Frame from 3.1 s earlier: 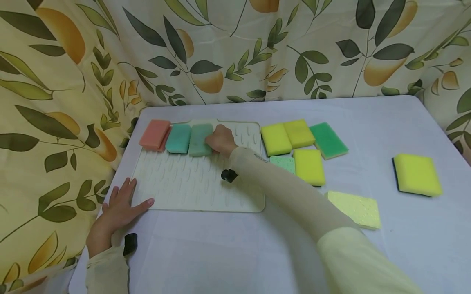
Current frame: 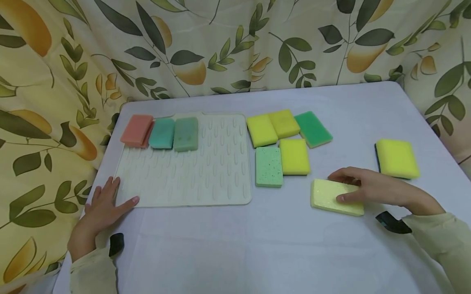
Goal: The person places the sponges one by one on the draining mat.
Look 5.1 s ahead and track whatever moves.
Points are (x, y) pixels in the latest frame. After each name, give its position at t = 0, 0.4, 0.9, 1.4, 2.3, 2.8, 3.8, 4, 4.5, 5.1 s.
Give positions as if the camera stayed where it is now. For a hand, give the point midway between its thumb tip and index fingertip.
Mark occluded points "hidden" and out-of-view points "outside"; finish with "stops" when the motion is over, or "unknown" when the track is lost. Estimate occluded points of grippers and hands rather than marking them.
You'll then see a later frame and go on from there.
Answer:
pale yellow cellulose sponge: (337, 198) (338, 200) (332, 200) (305, 195) (258, 156) (233, 133) (208, 130) stops
right hand: (339, 187) (341, 192) (331, 187) (307, 184) (270, 144) (249, 123) (225, 125) stops

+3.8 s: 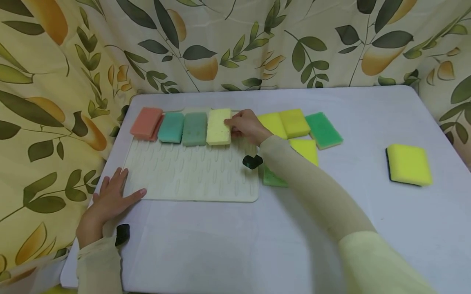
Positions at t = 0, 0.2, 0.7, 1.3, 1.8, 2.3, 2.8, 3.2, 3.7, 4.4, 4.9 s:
mint green speckled sponge: (272, 176) (272, 176) (272, 176) (272, 176) (272, 176) (272, 176) (272, 176) (272, 176) (272, 176) (292, 176) (296, 178)
right hand: (235, 122) (234, 123) (233, 124) (236, 124) (238, 125) (240, 123) (258, 129) (276, 136) (290, 147) (288, 164) (287, 165)

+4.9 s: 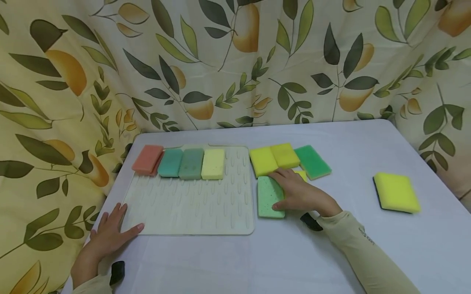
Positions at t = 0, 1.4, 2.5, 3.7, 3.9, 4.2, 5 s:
mint green speckled sponge: (271, 198) (266, 195) (236, 162) (234, 168) stops
right hand: (277, 191) (272, 180) (245, 149) (245, 154) (244, 154) (240, 157) (241, 169)

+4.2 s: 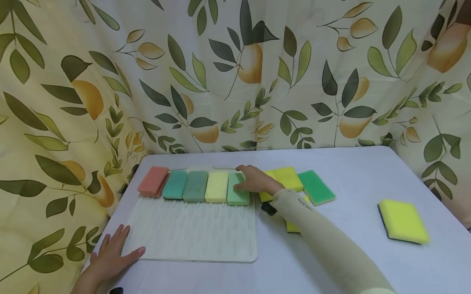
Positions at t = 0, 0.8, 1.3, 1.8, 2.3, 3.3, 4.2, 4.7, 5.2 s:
green-topped scouring sponge: (316, 187) (316, 187) (316, 187) (316, 187) (316, 187) (315, 185) (315, 179) (298, 168) (270, 167)
right hand: (243, 178) (243, 190) (249, 183) (272, 173) (275, 179) (310, 175) (321, 173) (303, 162) (275, 155)

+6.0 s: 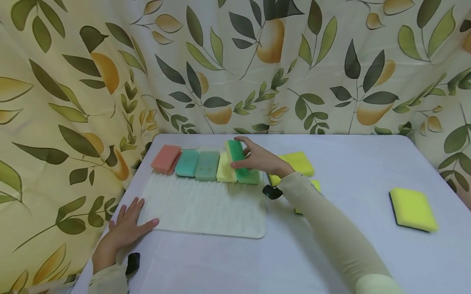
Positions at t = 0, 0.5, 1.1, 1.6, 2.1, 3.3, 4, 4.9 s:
green-topped scouring sponge: (236, 161) (210, 169) (182, 181) (166, 191) (154, 194) stops
right hand: (241, 151) (215, 160) (196, 169) (180, 177) (170, 179) (171, 181) (191, 183) (254, 173)

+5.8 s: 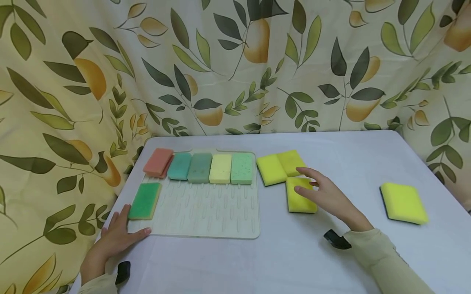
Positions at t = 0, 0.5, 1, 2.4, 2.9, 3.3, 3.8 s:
bright yellow sponge with dark backing: (301, 195) (301, 195) (300, 195) (277, 201) (252, 201) (233, 200) (210, 198)
right hand: (303, 178) (311, 186) (310, 187) (289, 189) (265, 189) (247, 188) (224, 187)

